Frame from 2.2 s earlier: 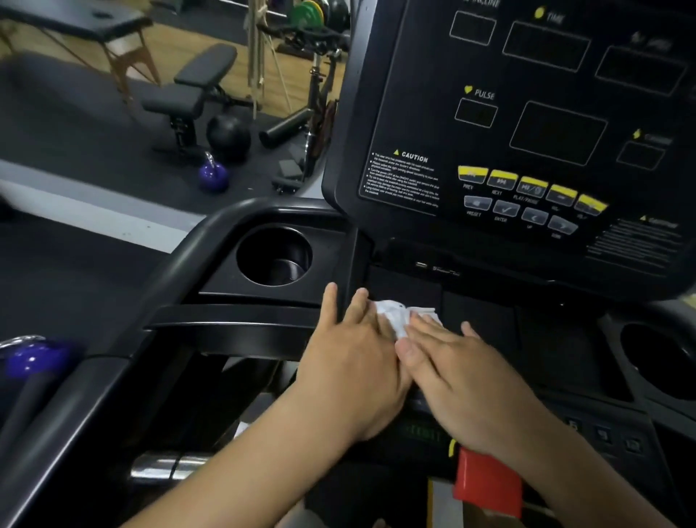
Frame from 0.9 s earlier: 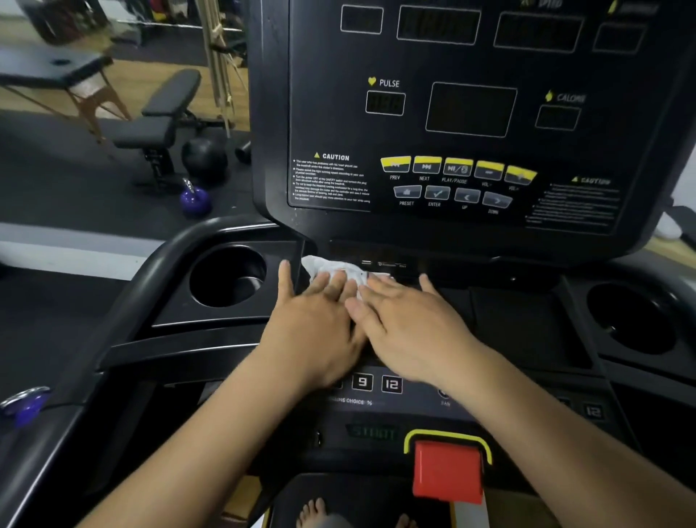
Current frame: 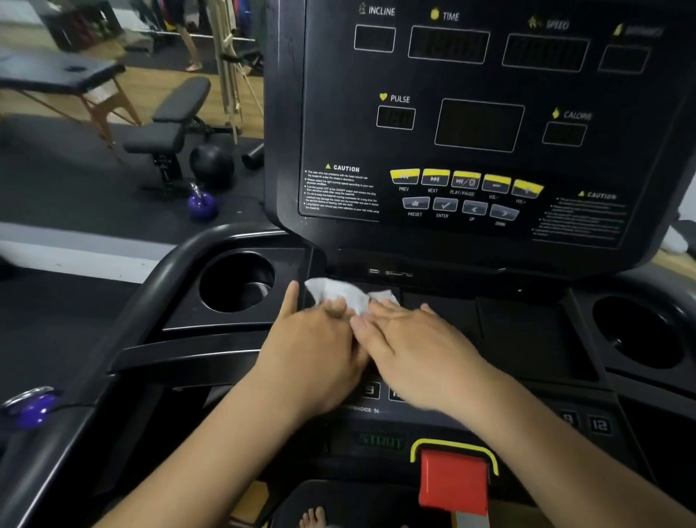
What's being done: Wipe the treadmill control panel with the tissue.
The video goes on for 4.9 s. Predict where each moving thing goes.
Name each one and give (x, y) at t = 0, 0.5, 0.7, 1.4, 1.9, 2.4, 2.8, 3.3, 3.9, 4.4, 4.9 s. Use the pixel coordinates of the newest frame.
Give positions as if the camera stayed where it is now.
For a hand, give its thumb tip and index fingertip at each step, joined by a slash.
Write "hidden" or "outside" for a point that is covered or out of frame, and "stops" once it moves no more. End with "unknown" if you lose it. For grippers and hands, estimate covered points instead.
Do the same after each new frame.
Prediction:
white tissue: (350, 298) (353, 328) (349, 285) (351, 305) (360, 299) (374, 340) (391, 338) (424, 325) (428, 297) (452, 315) (515, 312)
left hand: (372, 330)/(364, 309) (370, 361)/(360, 340) (364, 320)/(360, 289) (378, 327)/(366, 321) (392, 339)/(379, 304) (372, 357)/(373, 351) (409, 394)/(388, 361) (459, 381)/(429, 330) (463, 347)/(443, 299) (488, 357)/(487, 333) (518, 360)/(500, 328)
right hand: (355, 321)/(356, 310) (353, 367)/(356, 335) (353, 313)/(360, 291) (363, 318)/(361, 319) (372, 319)/(366, 303) (370, 356)/(370, 366) (408, 382)/(401, 338) (444, 361)/(438, 324) (440, 316)/(436, 301) (480, 330)/(458, 327) (544, 336)/(551, 309)

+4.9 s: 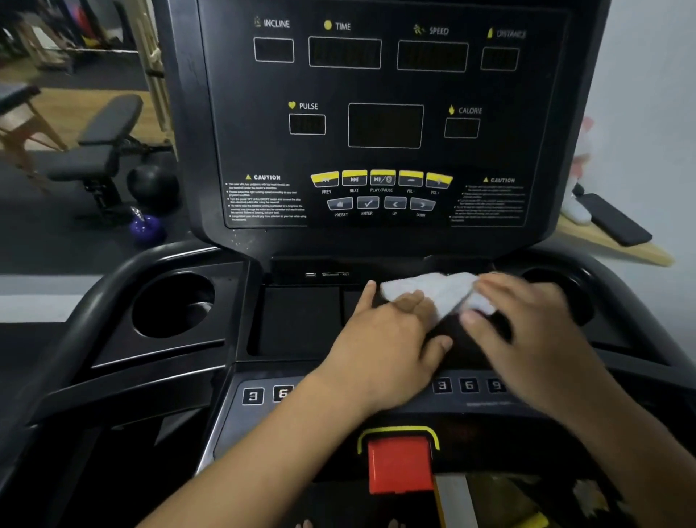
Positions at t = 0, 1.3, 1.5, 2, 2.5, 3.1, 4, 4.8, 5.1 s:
white tissue: (440, 294) (461, 293) (445, 276) (455, 295) (471, 309) (466, 309) (459, 290) (467, 285) (475, 302)
left hand: (446, 339)/(431, 311) (436, 268)/(432, 281) (421, 258)/(422, 266) (438, 297)/(417, 250) (457, 308)/(453, 267) (424, 285)/(445, 275) (464, 322)/(458, 297) (476, 306)/(462, 302) (469, 328)/(457, 320)
right hand: (465, 312)/(472, 287) (465, 290)/(461, 286) (470, 282)/(462, 296) (475, 279)/(470, 268) (475, 317)/(473, 283) (485, 296)/(492, 296) (470, 308)/(458, 295) (470, 299)/(460, 291) (473, 317)/(453, 312)

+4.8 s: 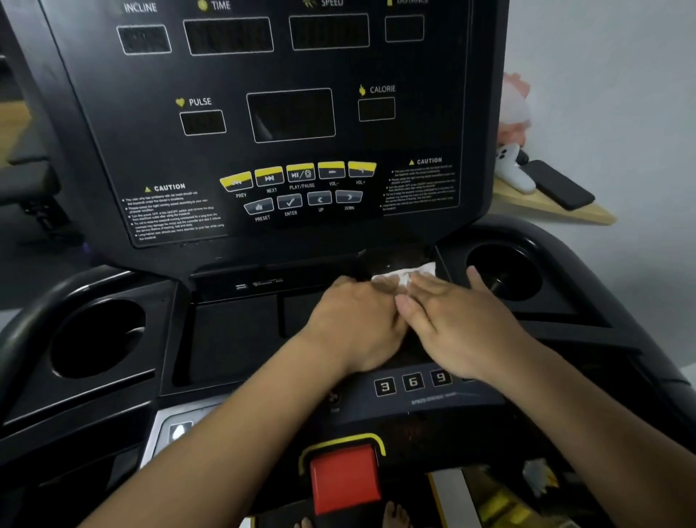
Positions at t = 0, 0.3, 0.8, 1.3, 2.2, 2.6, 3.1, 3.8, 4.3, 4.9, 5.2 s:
white tissue: (405, 277) (412, 294) (391, 282) (404, 282) (414, 286) (425, 290) (424, 327) (453, 335) (470, 321) (470, 365) (495, 370)
left hand: (410, 300)/(405, 294) (407, 323)/(400, 313) (391, 315)/(389, 280) (409, 306)/(393, 297) (445, 345)/(450, 293) (440, 343)/(442, 307) (404, 341)/(415, 340) (445, 375)/(439, 352) (468, 366)/(458, 333) (474, 416)/(460, 381) (516, 404)/(491, 380)
right hand: (402, 294)/(402, 282) (401, 315)/(395, 306) (383, 313)/(384, 286) (398, 300)/(399, 289) (393, 290)/(404, 266) (393, 295)/(395, 281) (431, 338)/(409, 334) (459, 381)/(454, 355) (481, 374)/(468, 332) (504, 401)/(480, 369) (520, 407)/(493, 361)

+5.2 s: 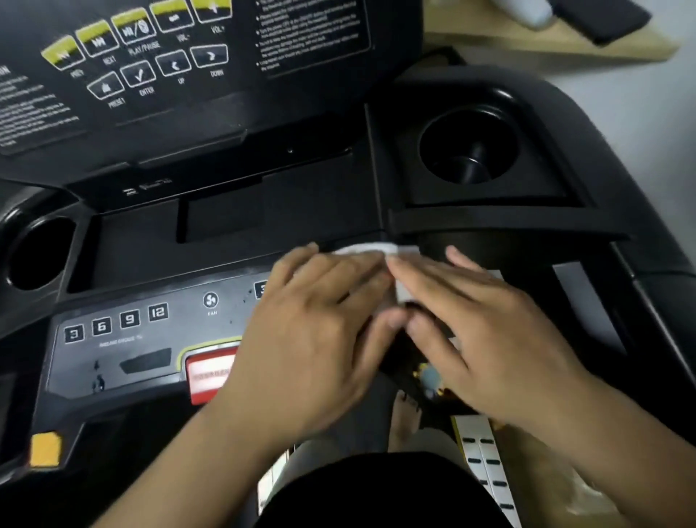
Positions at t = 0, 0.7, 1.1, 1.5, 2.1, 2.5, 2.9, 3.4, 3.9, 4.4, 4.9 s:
white tissue: (386, 265) (397, 327) (379, 301) (394, 343) (425, 382) (431, 380) (417, 382) (394, 331) (374, 317) (322, 306) (293, 307)
left hand: (393, 302)/(387, 276) (414, 404)/(385, 329) (416, 373)/(373, 296) (440, 433)/(396, 359) (443, 454)/(409, 391) (463, 439)/(422, 371) (454, 461)/(410, 390) (429, 394)/(383, 324) (414, 373)/(369, 305) (357, 349)/(307, 283) (332, 347)/(277, 287)
right hand: (408, 305)/(394, 255) (429, 374)/(411, 318) (414, 325)/(385, 279) (424, 345)/(387, 305) (481, 398)/(432, 345) (471, 452)/(440, 369) (450, 470)/(429, 376) (420, 404)/(411, 307) (399, 387)/(375, 290) (347, 368)/(326, 280) (313, 371)/(299, 282)

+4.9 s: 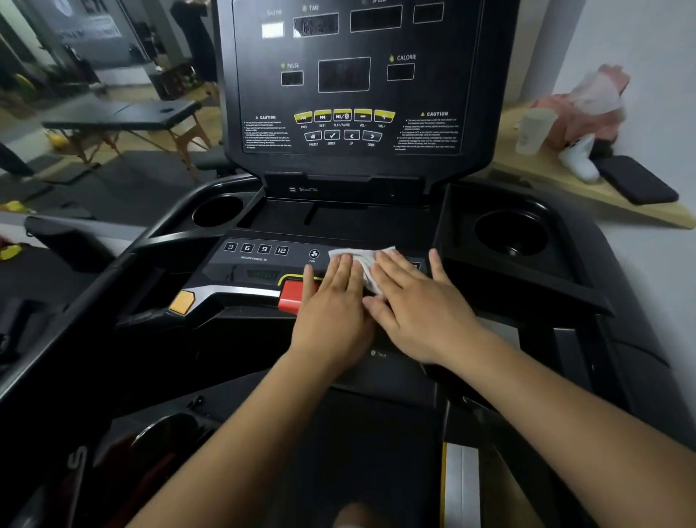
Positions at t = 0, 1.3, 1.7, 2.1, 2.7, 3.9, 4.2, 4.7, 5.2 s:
white tissue: (364, 265) (387, 300) (391, 269) (403, 278) (430, 348) (372, 278) (368, 270) (369, 301) (402, 288)
left hand: (378, 295)/(356, 258) (400, 354)/(380, 309) (406, 312)/(390, 273) (424, 326)/(407, 283) (452, 405)/(433, 356) (381, 328)/(365, 289) (377, 322)/(364, 274) (348, 311)/(362, 314) (392, 341)/(397, 314)
right hand: (365, 294)/(372, 256) (396, 344)/(397, 301) (399, 300)/(401, 270) (414, 306)/(413, 279) (440, 398)/(439, 350) (374, 317)/(381, 281) (365, 319)/(376, 275) (396, 331)/(385, 324) (432, 272)/(432, 251)

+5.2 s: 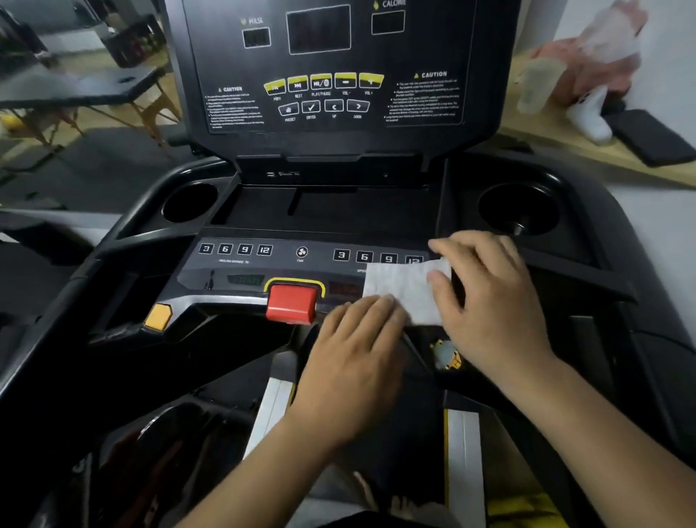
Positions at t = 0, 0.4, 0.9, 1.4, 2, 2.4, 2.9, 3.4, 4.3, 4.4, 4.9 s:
white tissue: (406, 291) (396, 270) (373, 252) (376, 244) (344, 268) (384, 255) (395, 261) (435, 311) (404, 243) (376, 234) (351, 286)
left hand: (397, 351)/(401, 318) (375, 339)/(381, 288) (357, 316)/(367, 250) (368, 310)/(375, 241) (340, 344)/(333, 270) (382, 334)/(378, 255) (389, 337)/(392, 257) (416, 378)/(426, 309) (411, 320)/(410, 244) (386, 315)/(377, 239) (339, 351)/(344, 291)
right hand: (439, 271)/(438, 247) (394, 342)/(401, 300) (363, 295)/(384, 269) (367, 290)/(394, 255) (350, 353)/(350, 280) (390, 317)/(393, 253) (396, 314)/(406, 266) (442, 414)/(444, 337) (404, 301)/(415, 242) (375, 287)/(385, 234) (364, 380)/(370, 320)

